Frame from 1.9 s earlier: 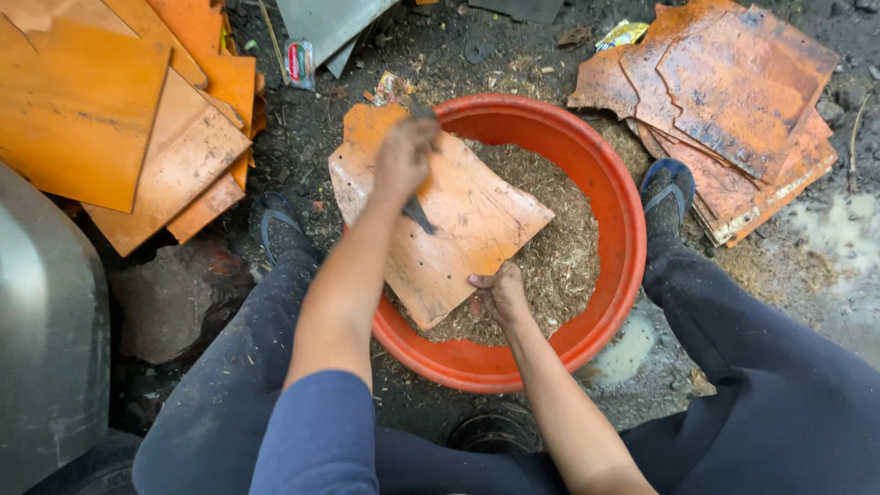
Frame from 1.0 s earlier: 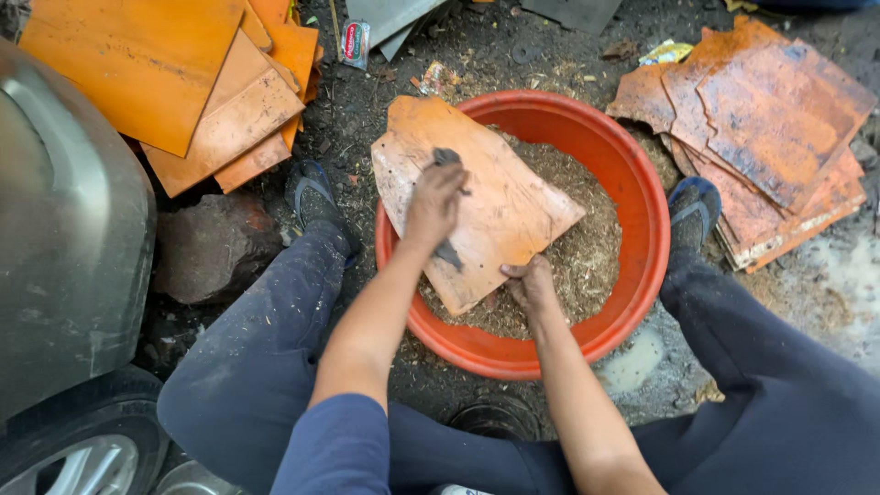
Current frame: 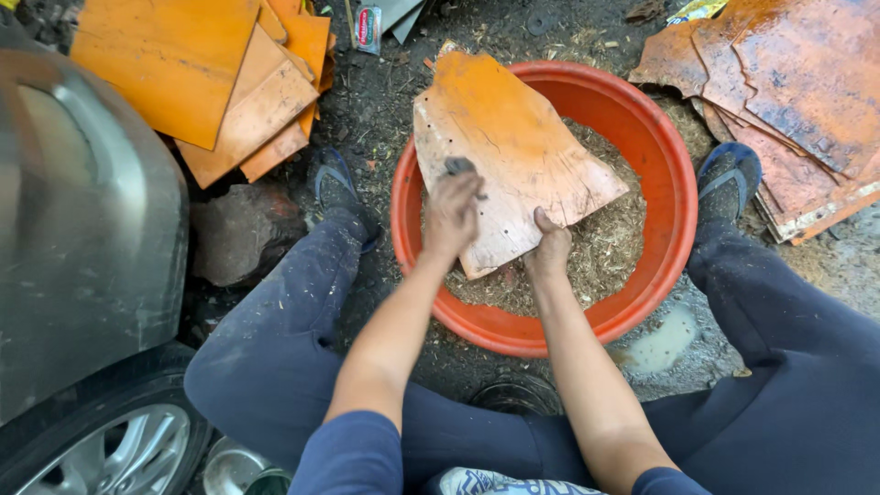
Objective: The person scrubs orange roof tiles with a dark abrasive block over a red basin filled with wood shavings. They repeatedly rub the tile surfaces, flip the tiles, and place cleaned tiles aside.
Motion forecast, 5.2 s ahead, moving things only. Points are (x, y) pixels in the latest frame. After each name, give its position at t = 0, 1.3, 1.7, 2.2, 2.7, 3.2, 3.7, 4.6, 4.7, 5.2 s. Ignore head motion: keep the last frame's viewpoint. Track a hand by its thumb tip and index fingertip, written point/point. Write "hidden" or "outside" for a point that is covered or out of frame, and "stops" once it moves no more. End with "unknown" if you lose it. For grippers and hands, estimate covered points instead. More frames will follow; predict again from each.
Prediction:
orange broken tile with small holes: (506, 158) (519, 147) (513, 133) (520, 134) (525, 121) (511, 149) (507, 134) (493, 137) (497, 142) (491, 93)
dark gray scrubbing rag: (459, 172) (503, 158) (509, 221) (453, 123) (600, 162) (505, 100) (528, 170) (488, 181) (487, 186) (764, 176)
left hand: (470, 199)/(484, 189) (528, 163)/(515, 133) (513, 256)/(521, 239) (478, 148)/(474, 131) (606, 215)/(621, 166) (514, 121)/(505, 88) (543, 213)/(543, 163) (468, 238)/(466, 187) (469, 242)/(464, 190) (431, 180)/(432, 163)
right hand: (536, 202)/(535, 190) (566, 195)/(553, 188) (554, 186)/(526, 178) (541, 201)/(532, 193) (511, 213)/(520, 197) (519, 220)/(520, 209) (525, 218)/(517, 211) (494, 231)/(483, 179) (506, 225)/(487, 185) (759, 187)/(792, 154)

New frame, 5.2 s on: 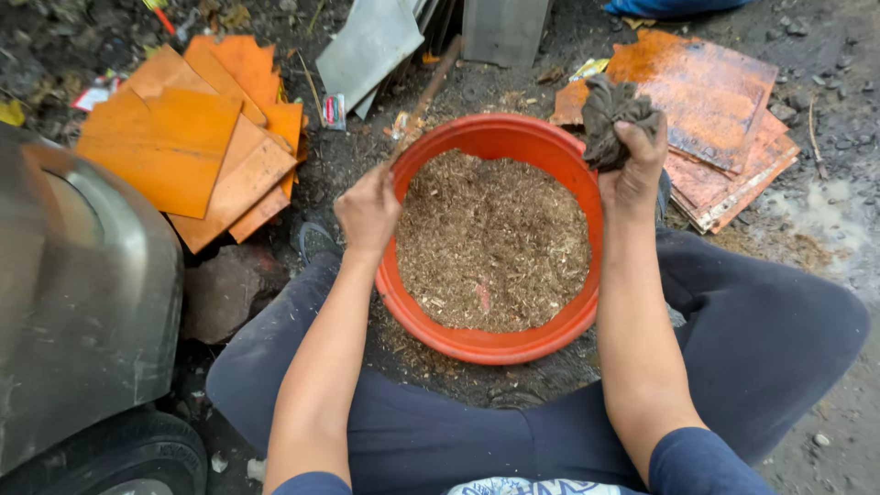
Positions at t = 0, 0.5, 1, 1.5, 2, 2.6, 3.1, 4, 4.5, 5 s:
orange broken tile with small holes: (424, 103) (363, 156) (352, 153) (345, 143) (359, 141) (355, 150) (361, 155) (405, 167) (411, 168) (411, 180)
dark gray scrubbing rag: (613, 121) (458, 174) (402, 142) (388, 135) (388, 184) (418, 152) (419, 171) (413, 175) (369, 174) (414, 130)
left hand: (388, 174)/(388, 162) (336, 200)/(342, 198) (342, 204)/(351, 208) (344, 205)/(349, 204) (347, 205)/(362, 204) (355, 204)/(370, 205) (364, 203)/(370, 208) (399, 216)/(391, 210) (405, 222)/(394, 213) (412, 227)/(403, 219)
right hand: (611, 127)/(626, 104) (454, 202)/(459, 159) (390, 152)/(390, 135) (380, 153)/(380, 142) (385, 196)/(376, 180) (406, 178)/(405, 165) (407, 193)/(406, 180) (412, 178)/(403, 161) (379, 179)/(371, 166) (416, 135)/(408, 123)

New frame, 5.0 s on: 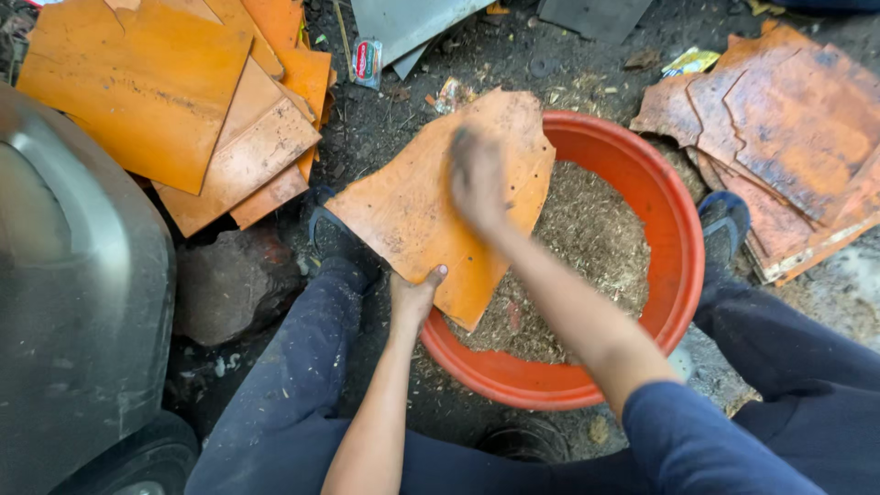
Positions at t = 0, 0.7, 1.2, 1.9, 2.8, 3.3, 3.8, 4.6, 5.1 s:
orange broken tile with small holes: (447, 203) (433, 210) (436, 210) (438, 202) (437, 185) (447, 193) (448, 190) (445, 213) (426, 202)
dark gray scrubbing rag: (465, 154) (468, 193) (513, 154) (497, 196) (437, 164) (385, 226) (350, 246) (384, 223) (425, 210)
left hand: (444, 266)/(433, 250) (423, 262)/(413, 247) (430, 265)/(418, 254) (428, 266)/(417, 257) (438, 251)/(428, 237) (439, 249)/(427, 232) (441, 249)/(416, 222) (390, 251)/(392, 257) (398, 266)/(402, 271)
right hand: (465, 160)/(458, 144) (475, 184)/(465, 168) (510, 154)/(507, 132) (497, 214)/(491, 204) (426, 173)/(425, 162) (385, 219)/(389, 207) (357, 231)/(335, 201) (408, 231)/(411, 215) (438, 174)/(418, 152)

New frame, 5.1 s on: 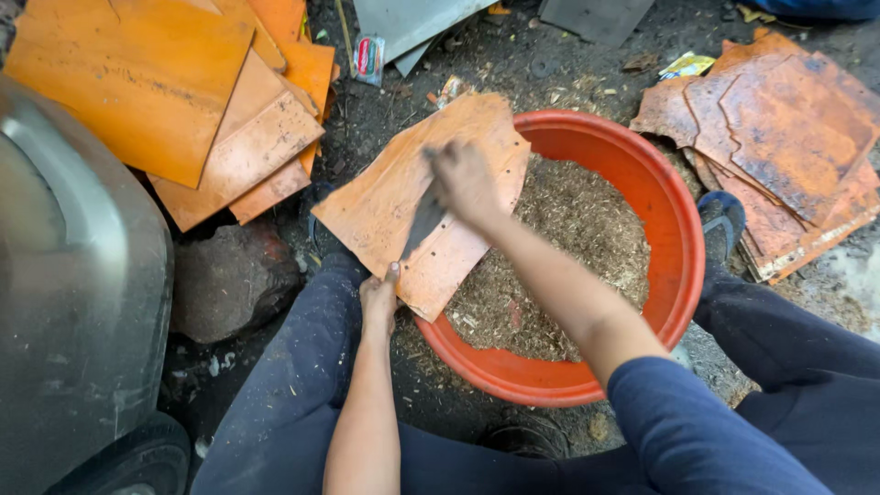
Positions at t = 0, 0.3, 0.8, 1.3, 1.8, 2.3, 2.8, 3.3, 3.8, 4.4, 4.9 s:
orange broken tile with small holes: (426, 199) (413, 202) (430, 206) (442, 195) (444, 191) (447, 206) stops
dark gray scrubbing rag: (430, 203) (455, 138) (438, 126) (374, 193) (369, 202) (441, 158) (463, 264) (425, 306) (465, 265) (610, 121) (381, 237)
left hand: (395, 261)/(398, 267) (393, 263)/(397, 264) (401, 264)/(396, 283) stops
right hand: (446, 169)/(427, 145) (469, 124)/(474, 110) (446, 120)/(449, 104) (393, 169)/(389, 161) (396, 201)/(391, 192) (456, 167)/(457, 151) (471, 251)/(469, 235) (449, 299)/(432, 278) (482, 255)/(484, 243) (599, 126)/(614, 104) (395, 249)/(380, 230)

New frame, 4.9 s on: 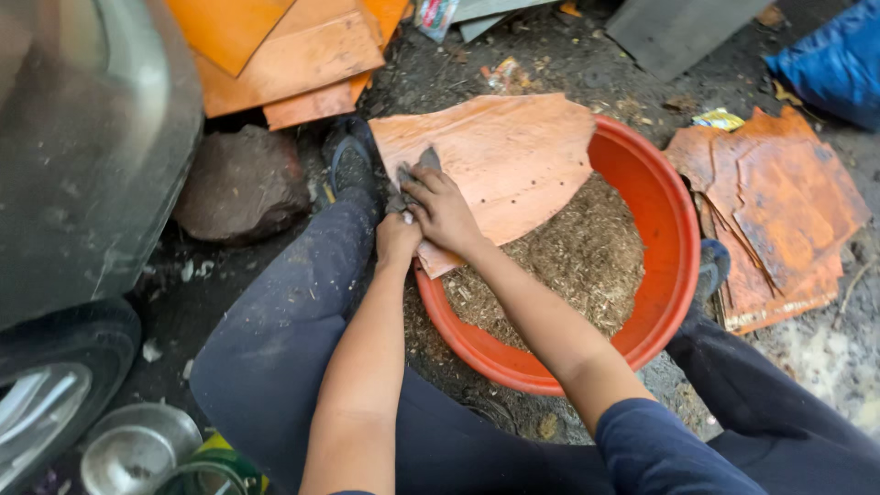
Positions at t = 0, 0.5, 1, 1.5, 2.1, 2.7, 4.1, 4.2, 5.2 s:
orange broken tile with small holes: (481, 172) (470, 172) (463, 176) (469, 167) (477, 151) (477, 148) (520, 139) (521, 136) (514, 127)
dark gray scrubbing rag: (415, 179) (451, 163) (405, 187) (418, 177) (446, 238) (470, 120) (513, 129) (507, 133) (570, 93)
left hand: (423, 215)/(411, 222) (430, 210)/(415, 224) (429, 219)/(416, 228) (416, 211)/(403, 221) (407, 129)/(402, 136) (414, 139)/(411, 142) (419, 131)/(418, 138) (418, 133)/(416, 141) (423, 124)/(416, 138)
right hand: (424, 195)/(416, 171) (463, 175)/(450, 163) (419, 193)/(407, 178) (417, 199)/(407, 184) (440, 255)/(430, 230) (491, 117)/(487, 95) (517, 145)/(521, 128) (517, 145)/(522, 123) (552, 88)/(554, 86)

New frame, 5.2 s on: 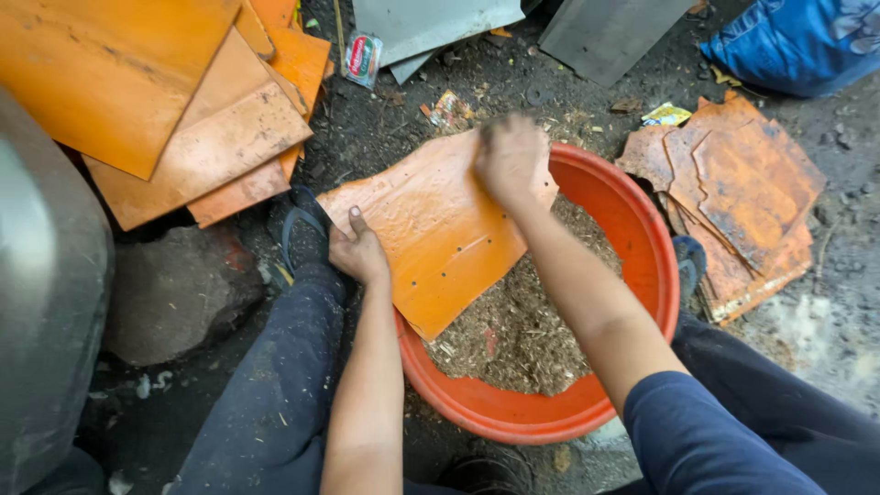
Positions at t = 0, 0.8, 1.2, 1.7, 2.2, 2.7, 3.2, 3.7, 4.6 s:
orange broken tile with small holes: (440, 223) (442, 214) (443, 213) (441, 193) (396, 160) (92, 77) (109, 98) stops
dark gray scrubbing rag: (495, 140) (406, 201) (480, 226) (409, 294) (609, 314) (580, 326) (617, 428) (209, 460) outside
left hand: (350, 202)/(347, 215) (339, 209)/(351, 216) (342, 209)/(350, 215) (336, 209)/(345, 210) (286, 202)/(309, 198) (143, 191)/(155, 170) (603, 287)/(612, 236) (232, 330)/(225, 303) (671, 449)/(699, 384)
right hand: (476, 138)/(477, 136) (422, 207)/(420, 194) (475, 234)/(473, 224) (425, 312)/(415, 288) (597, 267)/(598, 265) (586, 286)/(586, 281) (619, 283)/(594, 247) (539, 375)/(521, 346) (761, 304)/(748, 298)

